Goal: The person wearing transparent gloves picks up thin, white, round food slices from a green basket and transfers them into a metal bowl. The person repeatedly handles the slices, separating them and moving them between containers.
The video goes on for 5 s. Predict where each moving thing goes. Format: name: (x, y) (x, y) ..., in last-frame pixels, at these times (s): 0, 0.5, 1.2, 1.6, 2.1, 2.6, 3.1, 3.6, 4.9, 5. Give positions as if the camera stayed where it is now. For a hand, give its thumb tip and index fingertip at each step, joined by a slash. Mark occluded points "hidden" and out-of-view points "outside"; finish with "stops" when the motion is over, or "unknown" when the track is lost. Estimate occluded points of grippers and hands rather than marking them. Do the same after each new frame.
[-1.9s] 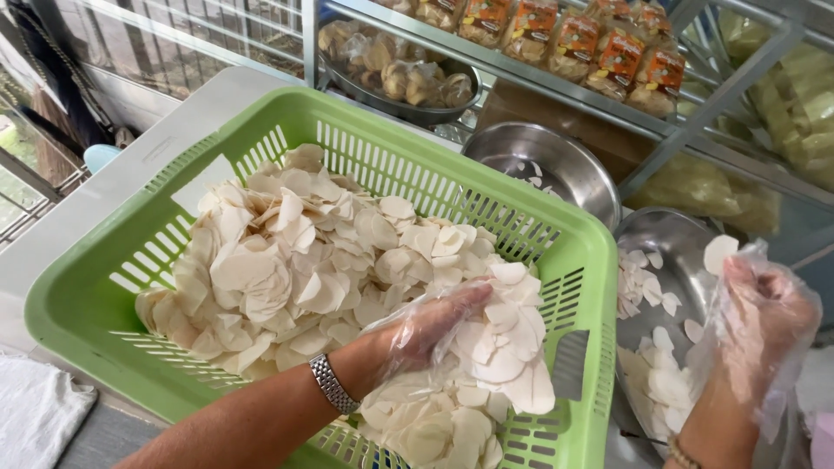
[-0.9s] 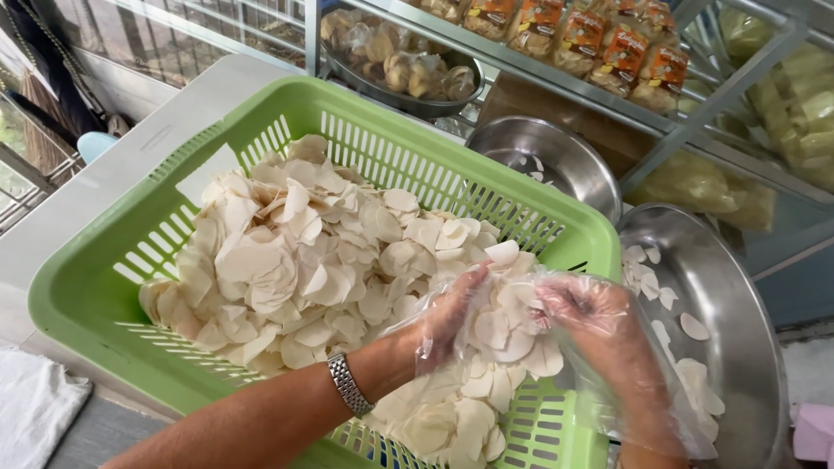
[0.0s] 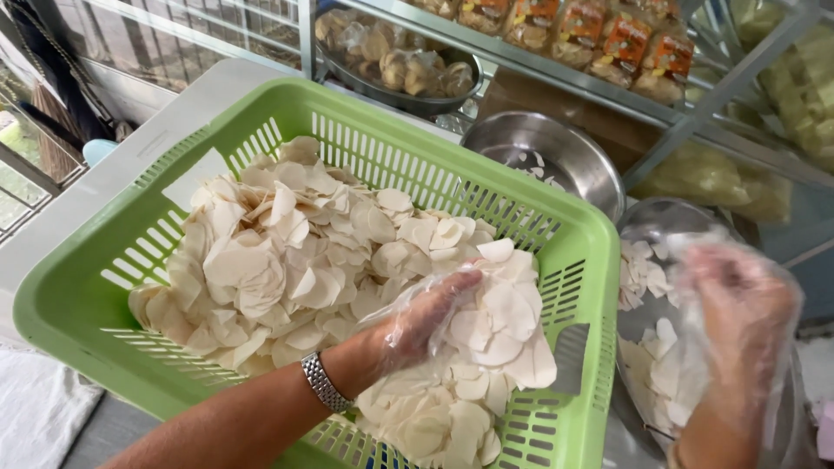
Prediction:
round white slice: hidden (519, 309) (750, 263) hidden hidden hidden hidden hidden hidden hidden
left hand: (481, 271)/(505, 283) (480, 271)/(489, 275) (473, 267)/(499, 279) (471, 274)/(497, 290) (474, 278)/(488, 295) (468, 270)/(477, 283) (474, 283)/(469, 262) (486, 292)/(483, 266) (480, 290)/(478, 268) (480, 283)/(481, 263)
right hand: (685, 259)/(685, 253) (514, 326)/(521, 298) (731, 270)/(755, 262) (685, 263)/(697, 246) (518, 298)/(516, 275) (655, 259)/(654, 244) (704, 262)/(678, 266) (560, 342)/(550, 324) (760, 357)/(738, 347) (685, 342)/(668, 330)

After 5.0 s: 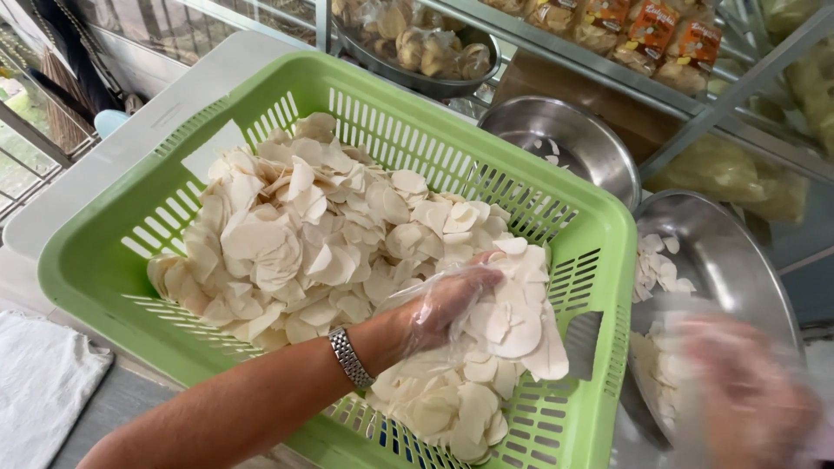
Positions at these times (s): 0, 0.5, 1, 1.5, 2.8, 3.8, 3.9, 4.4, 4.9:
handful of thin white slices: (519, 313) (513, 310) (523, 321) (506, 308) (523, 315) (518, 347) (519, 348) (517, 335) (519, 325)
left hand: (499, 276)/(499, 255) (511, 282)/(510, 251) (504, 287)/(510, 260) (485, 279)/(478, 244) (509, 288)/(500, 252) (504, 271)/(505, 282) (507, 274)/(521, 297) (500, 275)/(500, 278) (497, 265)/(503, 264)
right hand: (705, 346)/(688, 332) (511, 339)/(518, 302) (562, 310)/(559, 301) (692, 146)/(687, 165) (574, 328)/(572, 307) (546, 317)/(545, 269) (538, 341)/(551, 270) (613, 279)/(621, 271) (657, 167)/(651, 164)

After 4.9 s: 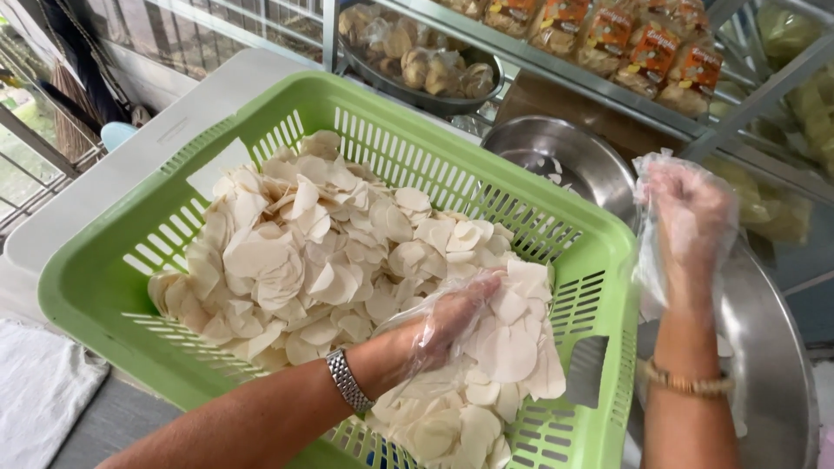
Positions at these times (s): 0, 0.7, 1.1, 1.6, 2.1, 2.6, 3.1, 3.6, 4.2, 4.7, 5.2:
handful of thin white slices: (516, 331) (509, 360) (516, 344) (520, 337) (521, 337) (512, 328) (511, 311) (513, 312) (517, 343) (513, 344) (513, 329)
left hand: (496, 273)/(502, 273) (502, 282)/(523, 307) (506, 286)/(499, 300) (510, 286)/(504, 282) (508, 283)/(505, 283) (497, 276)/(497, 277) (492, 263)/(488, 266) (497, 264)/(505, 270) (506, 283)/(508, 284) stops
right hand: (647, 182)/(642, 180) (507, 334)/(510, 293) (608, 324)/(620, 300) (725, 402)/(736, 411) (790, 405)/(772, 419) (780, 306)/(775, 302) (622, 203)/(613, 214) (534, 361)/(534, 315) (533, 336)/(531, 318) (537, 331)/(531, 318) (510, 388)/(517, 334)

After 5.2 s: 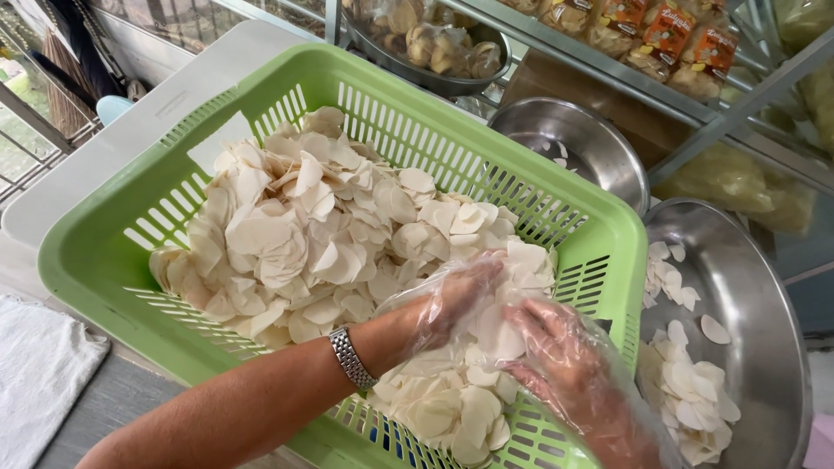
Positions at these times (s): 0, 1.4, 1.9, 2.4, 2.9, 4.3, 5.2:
handful of thin white slices: (508, 306) (516, 308) (515, 299) (512, 312) (508, 318) (505, 329) (512, 351)
large oval white slice: (500, 335) (713, 378) (702, 390) stops
oval white slice: hidden hidden (512, 309) (700, 260) hidden hidden hidden
left hand: (498, 261)/(502, 266) (500, 263)/(500, 262) (497, 272)/(509, 281) (497, 272)/(493, 264) (489, 264)/(495, 283) (500, 277)/(497, 262) (514, 278)/(494, 302)
right hand: (504, 364)/(512, 310) (729, 383)/(742, 376) (518, 346)/(526, 298) (728, 264)/(729, 256) (695, 236)/(692, 237) (584, 239)/(571, 250) (545, 292)/(548, 281)

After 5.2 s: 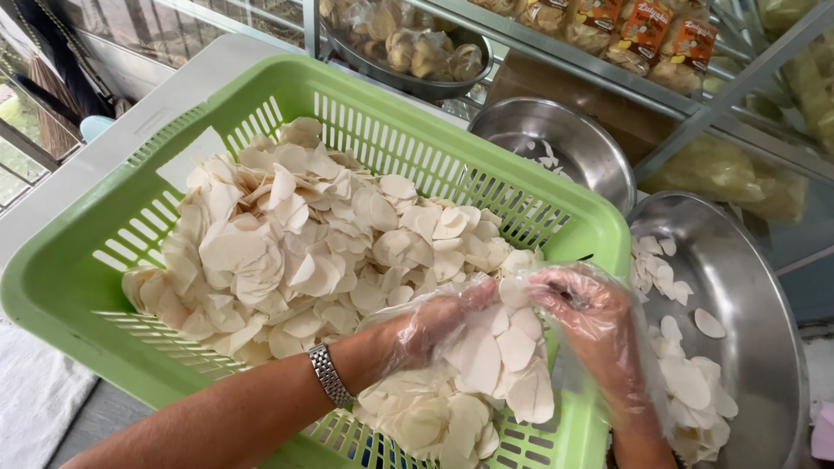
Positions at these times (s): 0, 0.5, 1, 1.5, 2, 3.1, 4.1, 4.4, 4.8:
handful of thin white slices: (504, 352) (505, 357) (512, 371) (510, 365) (495, 352) (496, 340) (486, 348) (493, 345) (493, 325)
round white slice: (516, 290) (515, 294) (525, 300) (530, 281) (653, 239) hidden hidden hidden hidden
small white slice piece: hidden hidden hidden hidden hidden hidden hidden (541, 320) (664, 236)
left hand: (501, 279)/(486, 304) (512, 279)/(530, 307) (513, 301)/(508, 316) (512, 308)/(506, 300) (500, 300)/(504, 300) (480, 270)/(504, 284) (490, 288)/(506, 293) (485, 294)/(505, 299) (481, 285)/(496, 299)
right hand: (532, 292)/(536, 281) (530, 296)/(532, 288) (524, 298)/(536, 293) (545, 285)/(559, 286) (670, 260)/(671, 251) (695, 243)/(719, 237) (520, 361)/(500, 328) (557, 326)/(540, 318) (693, 237)/(698, 236)

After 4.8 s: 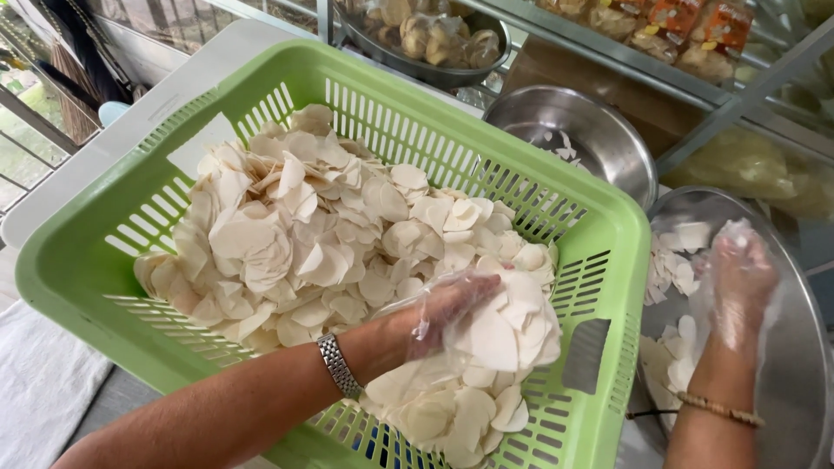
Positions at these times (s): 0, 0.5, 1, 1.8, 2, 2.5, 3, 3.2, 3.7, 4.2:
handful of thin white slices: (511, 323) (515, 320) (520, 317) (504, 331) (507, 328) (506, 320) (510, 322) (507, 327) (508, 333) (510, 289)
small white slice piece: hidden hidden hidden (554, 292) (591, 256) hidden hidden hidden hidden hidden
left hand: (500, 282)/(514, 297) (503, 272)/(495, 280) (493, 284)/(506, 278) (505, 314)/(496, 288) (504, 310)/(486, 282) (501, 303)/(467, 275) (513, 307)/(488, 282) (509, 301)/(499, 292) (509, 311)/(502, 296) (497, 276)/(490, 279)
right hand: (723, 238)/(729, 236) (549, 327)/(555, 280) (576, 299)/(578, 296) (567, 301)/(561, 294) (603, 260)/(598, 263) (640, 141)/(634, 131) (520, 303)/(527, 265) (535, 316)/(536, 276) (599, 274)/(594, 263) (781, 282)/(756, 260)

